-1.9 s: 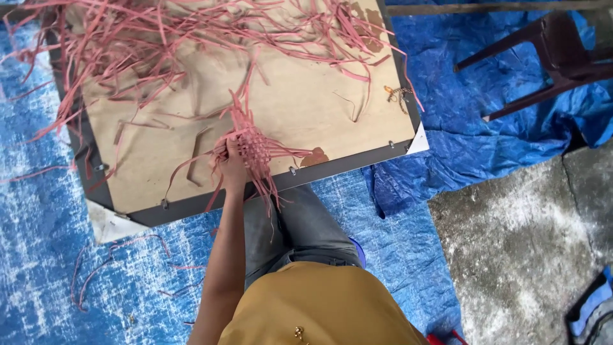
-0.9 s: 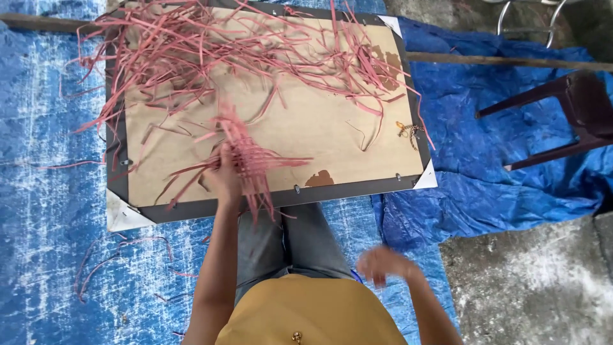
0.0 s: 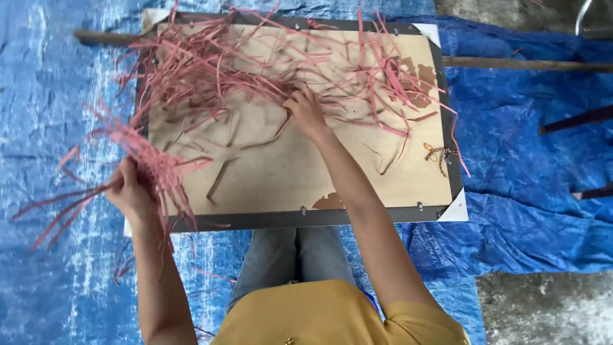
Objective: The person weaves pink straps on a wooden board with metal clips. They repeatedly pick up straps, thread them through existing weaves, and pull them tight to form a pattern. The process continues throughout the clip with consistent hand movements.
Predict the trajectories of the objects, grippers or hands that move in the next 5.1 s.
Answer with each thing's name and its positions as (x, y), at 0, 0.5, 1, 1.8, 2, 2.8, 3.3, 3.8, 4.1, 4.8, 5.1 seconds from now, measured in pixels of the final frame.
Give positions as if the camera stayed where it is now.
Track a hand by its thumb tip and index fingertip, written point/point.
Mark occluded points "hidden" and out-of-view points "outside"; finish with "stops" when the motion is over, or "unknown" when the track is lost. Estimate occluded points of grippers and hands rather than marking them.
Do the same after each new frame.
pink woven strap piece: (159, 168) (151, 140) (195, 57) (208, 75) (202, 72) (204, 52) (200, 60) stops
bunch of loose pink straps: (290, 93) (329, 137) (343, 159) (348, 162) (340, 164) (344, 168) (341, 174) (343, 174) (333, 167) (326, 146) (329, 148)
single pink strap: hidden hidden hidden hidden hidden hidden (295, 176) (291, 181) (291, 184) (282, 200) (282, 199)
left hand: (126, 160)/(133, 181) (114, 124)/(125, 140) (174, 23)/(162, 35) (219, 98)/(194, 83) (196, 118)/(182, 89) (193, 79)/(192, 75) (288, 163)/(290, 156) (303, 187)/(295, 163) (303, 185)/(300, 182) (302, 203)/(301, 204) (302, 202)/(301, 202)
right hand: (292, 113)/(285, 105) (319, 142)/(318, 144) (322, 172)/(322, 171) (318, 171)/(318, 169) (317, 171)/(317, 170) (315, 171)/(316, 171) (319, 169)/(318, 168) (323, 163)/(322, 159) (321, 162)/(321, 161) (328, 137)/(325, 130) (327, 136)/(326, 126)

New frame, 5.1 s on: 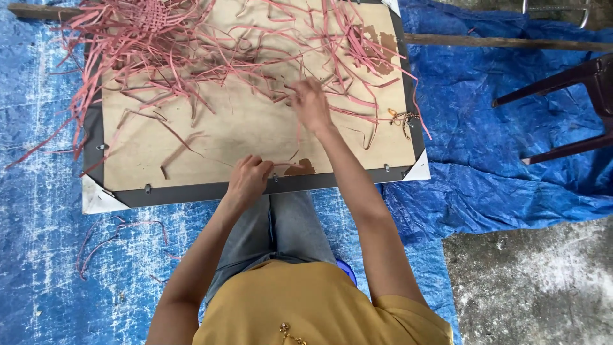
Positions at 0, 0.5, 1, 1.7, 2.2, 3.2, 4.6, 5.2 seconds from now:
bunch of loose pink straps: (290, 92) (311, 78) stops
single pink strap: (252, 165) (222, 153) (252, 122) (262, 145) (262, 143) (263, 131) (274, 133) (266, 142)
single pink strap: hidden (336, 104) (332, 109) (262, 138) (261, 133) (265, 127) (278, 132) (283, 133)
left hand: (272, 166)/(271, 167) (245, 152)/(244, 146) (260, 123)/(261, 125) (258, 122)/(245, 117) (260, 134)/(257, 135) (262, 130)/(262, 128) (278, 132)/(276, 128) (270, 130)/(270, 126)
right hand: (293, 99)/(291, 89) (307, 121)/(299, 118) (311, 110)/(312, 110) (263, 170)/(264, 167) (269, 171)/(265, 167) (268, 140)/(266, 123) (284, 145)/(279, 130) (287, 141)/(286, 132)

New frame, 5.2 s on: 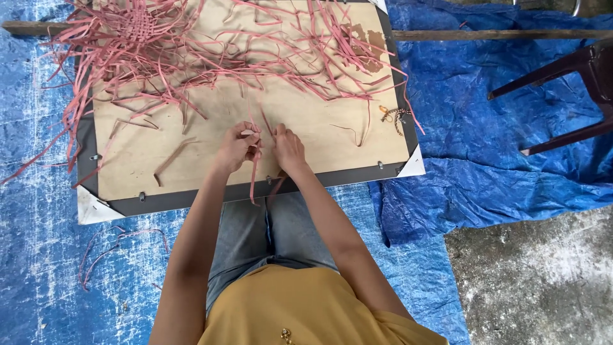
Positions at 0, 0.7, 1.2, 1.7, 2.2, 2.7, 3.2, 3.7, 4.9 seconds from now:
single pink strap: (257, 147) (259, 139) (267, 139) (267, 134) stops
single pink strap: (275, 137) (276, 134) (269, 130) (265, 129) (269, 131) (259, 128) (260, 129) stops
right hand: (278, 144)/(276, 136) (279, 140)/(277, 138) (277, 132)/(271, 133) (279, 133)/(273, 132) (274, 129)/(268, 128) (262, 126)/(261, 131) (265, 126)/(263, 127) stops

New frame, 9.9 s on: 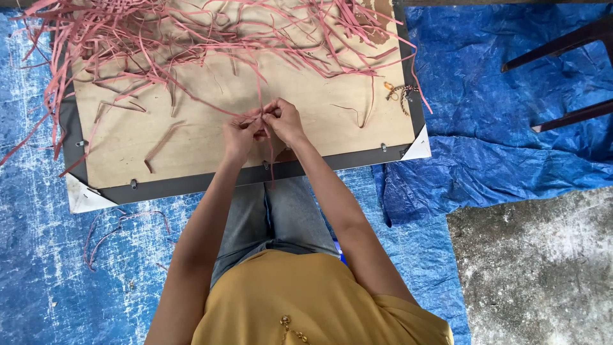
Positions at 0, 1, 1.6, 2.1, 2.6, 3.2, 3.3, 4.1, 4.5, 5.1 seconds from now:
left hand: (259, 118)/(260, 114) (260, 116)/(257, 115) (254, 121)/(251, 119) (254, 120)/(254, 117) (250, 120)/(252, 118) (247, 122)/(254, 118) (248, 121)/(254, 117) (254, 117)/(257, 119) (259, 121)/(259, 119) (267, 134)/(260, 122)

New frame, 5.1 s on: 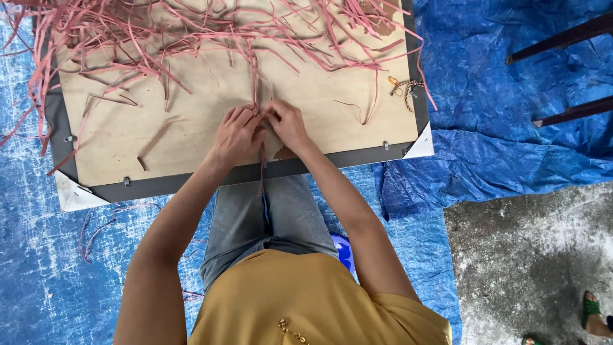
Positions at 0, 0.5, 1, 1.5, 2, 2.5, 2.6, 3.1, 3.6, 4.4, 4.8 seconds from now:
left hand: (267, 131)/(260, 118) (264, 132)/(259, 118) (262, 135)/(258, 114) (260, 134)/(255, 116) (263, 137)/(255, 118) (263, 144)/(255, 119) (260, 144)/(252, 118) (253, 121)/(253, 119) (258, 117)/(252, 118) (247, 115)/(247, 91) (255, 118)/(254, 110)
right hand: (264, 112)/(266, 105) (260, 116)/(261, 115) (262, 130)/(262, 122) (260, 130)/(258, 120) (264, 136)/(262, 126) (266, 140)/(256, 123) (263, 142)/(256, 123) (257, 146)/(257, 122) (257, 146)/(254, 120) (257, 147)/(256, 119) (258, 148)/(260, 121)

